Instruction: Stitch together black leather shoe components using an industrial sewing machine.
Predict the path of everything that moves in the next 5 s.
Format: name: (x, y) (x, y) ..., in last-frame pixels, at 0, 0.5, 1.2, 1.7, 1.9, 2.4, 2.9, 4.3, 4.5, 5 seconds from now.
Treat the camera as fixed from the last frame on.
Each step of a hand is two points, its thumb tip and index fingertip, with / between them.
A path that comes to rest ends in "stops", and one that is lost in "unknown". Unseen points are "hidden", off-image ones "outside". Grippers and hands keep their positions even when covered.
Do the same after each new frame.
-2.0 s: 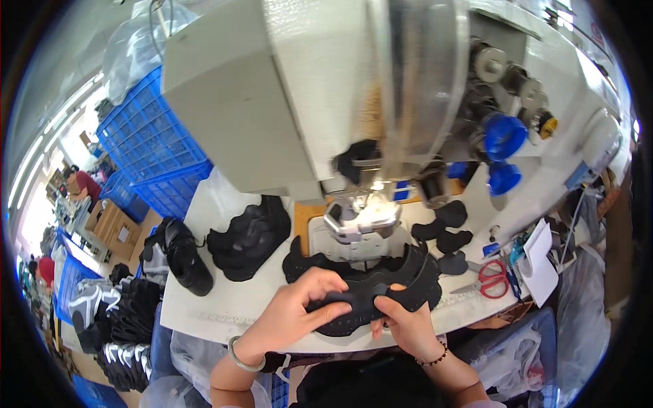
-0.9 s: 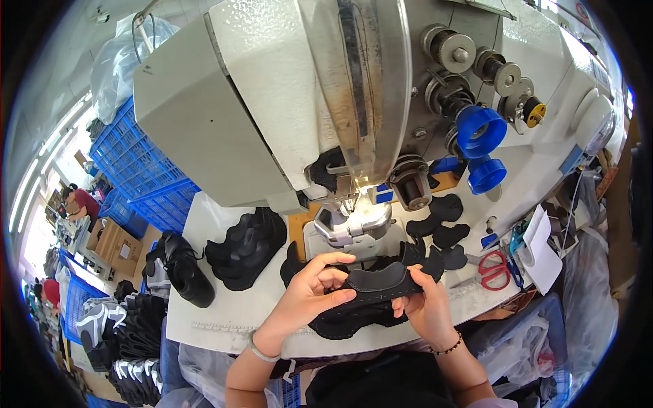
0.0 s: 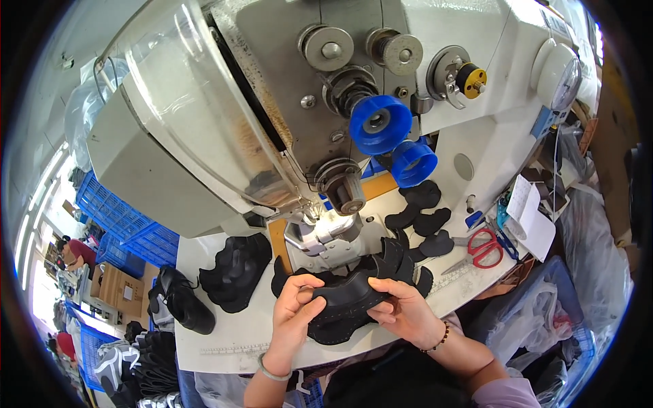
black leather shoe panel: (345, 297) (343, 306) (211, 270) stops
black leather shoe panel: hidden hidden (340, 293) (343, 281) (332, 254) (329, 251) (324, 249) (325, 253) (326, 253) (320, 254)
left hand: (322, 301)/(317, 281) (321, 315)/(317, 292) (273, 295)/(262, 283) (341, 288)/(331, 273) (325, 264)/(316, 252) (327, 274)/(309, 250) (320, 269)/(304, 245) (321, 270)/(307, 250) (322, 270)/(307, 251) (321, 268)/(298, 241)
right hand: (374, 280)/(373, 291) (373, 293)/(368, 294) (365, 291)/(368, 268) (353, 283)/(358, 260) (349, 258)/(347, 239) (359, 253)/(341, 245) (357, 255)/(342, 245) (358, 260)/(339, 253) (361, 259)/(341, 252) (361, 254)/(346, 250)

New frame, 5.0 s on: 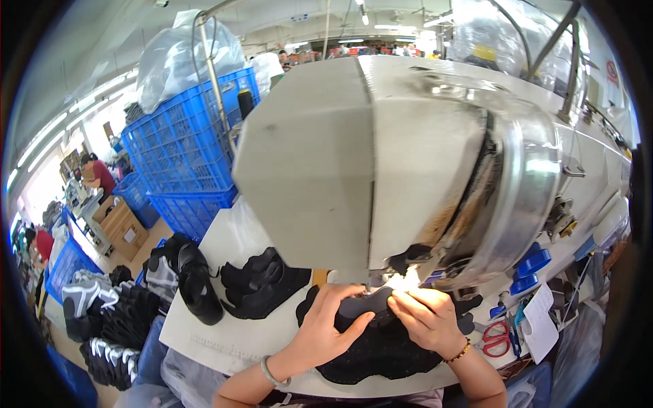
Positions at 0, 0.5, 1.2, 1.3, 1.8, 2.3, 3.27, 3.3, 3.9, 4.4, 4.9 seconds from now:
black leather shoe panel: (371, 304) (371, 307) (374, 294) (374, 292) (380, 300) (381, 300) (384, 302) stops
left hand: (369, 317)/(360, 288) (356, 314)/(355, 292) (365, 306)/(365, 287) (365, 304)/(365, 286) (363, 307)/(370, 292) (370, 310)/(372, 293) stops
right hand: (403, 315)/(394, 308) (404, 310)/(398, 305) (402, 299)/(386, 285) (400, 298)/(384, 285) (402, 302)/(388, 290) (400, 308)/(388, 296) (404, 313)/(393, 299) stops

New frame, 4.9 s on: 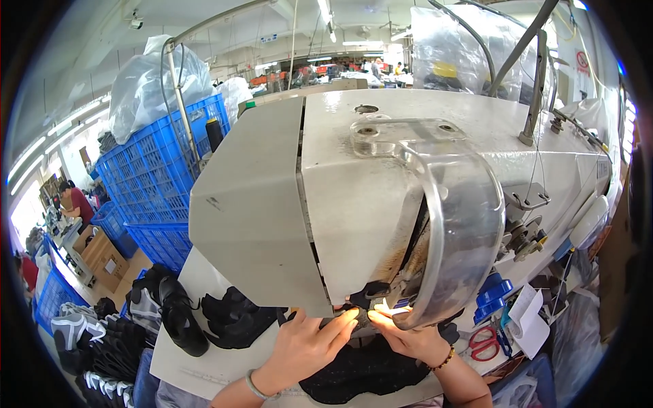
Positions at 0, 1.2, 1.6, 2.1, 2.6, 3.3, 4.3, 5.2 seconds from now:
black leather shoe panel: (362, 319) (359, 324) (354, 318) (361, 318) (352, 324) (340, 331) (343, 331) (346, 330)
left hand: (346, 331)/(347, 318) (347, 327)/(345, 318) (336, 329)/(343, 312) (329, 336)/(337, 323) (330, 335)/(338, 321) (333, 321)/(322, 317) (331, 319)/(331, 315) (334, 323)/(330, 316)
right hand: (382, 327)/(370, 319) (381, 335)/(373, 320) (347, 341)/(336, 344) (341, 334)/(329, 347) (357, 341)/(355, 333) (367, 333)/(355, 324) (369, 334)/(354, 323) (373, 327)/(361, 317)

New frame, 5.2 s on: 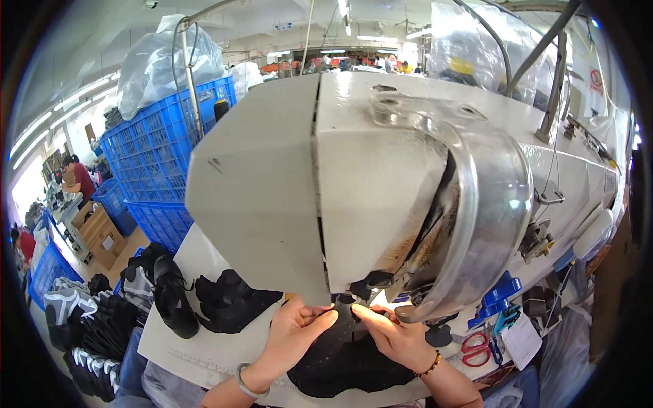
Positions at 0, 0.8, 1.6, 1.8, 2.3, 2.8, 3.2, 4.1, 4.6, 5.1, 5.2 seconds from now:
black leather shoe panel: (342, 322) (348, 322) (348, 335) (346, 337) (351, 336) (351, 337) (352, 337) (357, 338) (352, 332) (354, 323) (353, 323)
left hand: (331, 314)/(327, 306) (322, 316)/(329, 302) (338, 327)/(344, 321) (338, 330)/(341, 324) (341, 329)/(346, 324) (340, 325)/(346, 320) (338, 324)/(347, 318) (336, 325)/(348, 313) (330, 325)/(345, 317) (335, 326)/(348, 312) (335, 330)/(350, 314)
right hand: (369, 321)/(358, 310) (375, 315)/(368, 301) (370, 330)/(365, 328) (367, 334)/(367, 334) (378, 333)/(366, 329) (379, 334)/(362, 326) (378, 334)/(361, 326) (379, 336)/(363, 323) (374, 347)/(359, 329) (375, 339)/(360, 323) (376, 339)/(360, 324)

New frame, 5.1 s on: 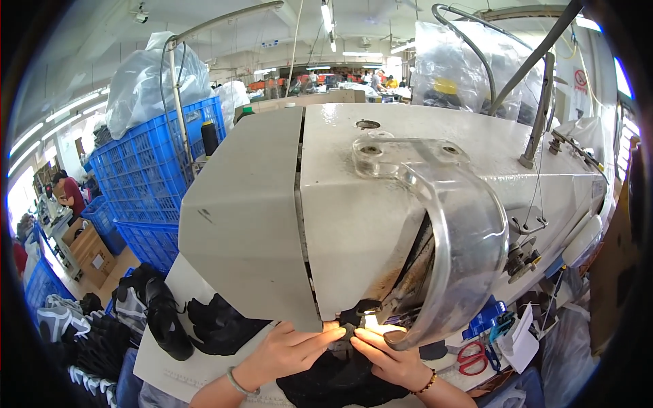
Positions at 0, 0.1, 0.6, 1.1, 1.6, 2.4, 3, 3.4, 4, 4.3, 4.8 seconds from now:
black leather shoe panel: (347, 343) (346, 343) (353, 336) (352, 332) (353, 331) (355, 327) (348, 327) (350, 328) (348, 329) (353, 322) (358, 324)
left hand: (328, 346)/(340, 333) (329, 350)/(342, 334) (327, 345)/(340, 332) (333, 344)/(344, 330) (335, 346)/(343, 333) (336, 338)/(339, 327) (327, 335)/(332, 324) (324, 337)/(337, 327) (329, 343)/(337, 329) (328, 342)/(337, 329) (303, 336)/(304, 329)
right hand: (369, 356)/(353, 342) (370, 356)/(353, 343) (379, 356)/(362, 345) (361, 350)/(361, 334) (364, 349)/(361, 334) (374, 339)/(364, 320) (371, 341)/(351, 325) (371, 341)/(356, 323) (370, 341)/(359, 322) (369, 342)/(361, 323) (374, 335)/(367, 329)

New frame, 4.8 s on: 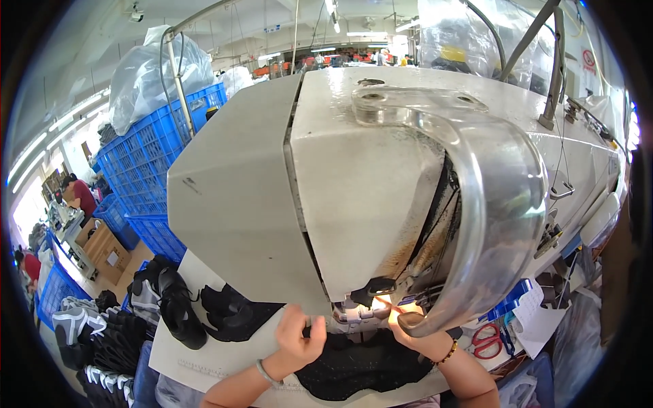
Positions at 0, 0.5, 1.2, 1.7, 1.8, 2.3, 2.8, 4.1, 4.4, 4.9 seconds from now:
black leather shoe panel: (373, 305) (378, 307) (379, 306) (377, 309) (377, 309) (375, 312) (379, 306) (376, 308) (350, 335) (302, 377)
left hand: (318, 318)/(319, 311) (348, 293)/(349, 287) (348, 292)/(348, 287) (344, 301)/(340, 293) (343, 302)/(339, 297) (341, 305)/(340, 298) (348, 296)/(347, 292) (344, 298)/(345, 300) (317, 283)/(319, 280) (295, 380)/(280, 378)
right hand: (389, 316)/(382, 310) (393, 311)/(383, 297) (394, 313)/(384, 297) (390, 314)/(383, 304) (386, 314)/(387, 311) (385, 315)/(391, 319) (394, 310)/(385, 297) (388, 316)/(384, 306) (416, 303)/(420, 281) (350, 377)/(338, 356)

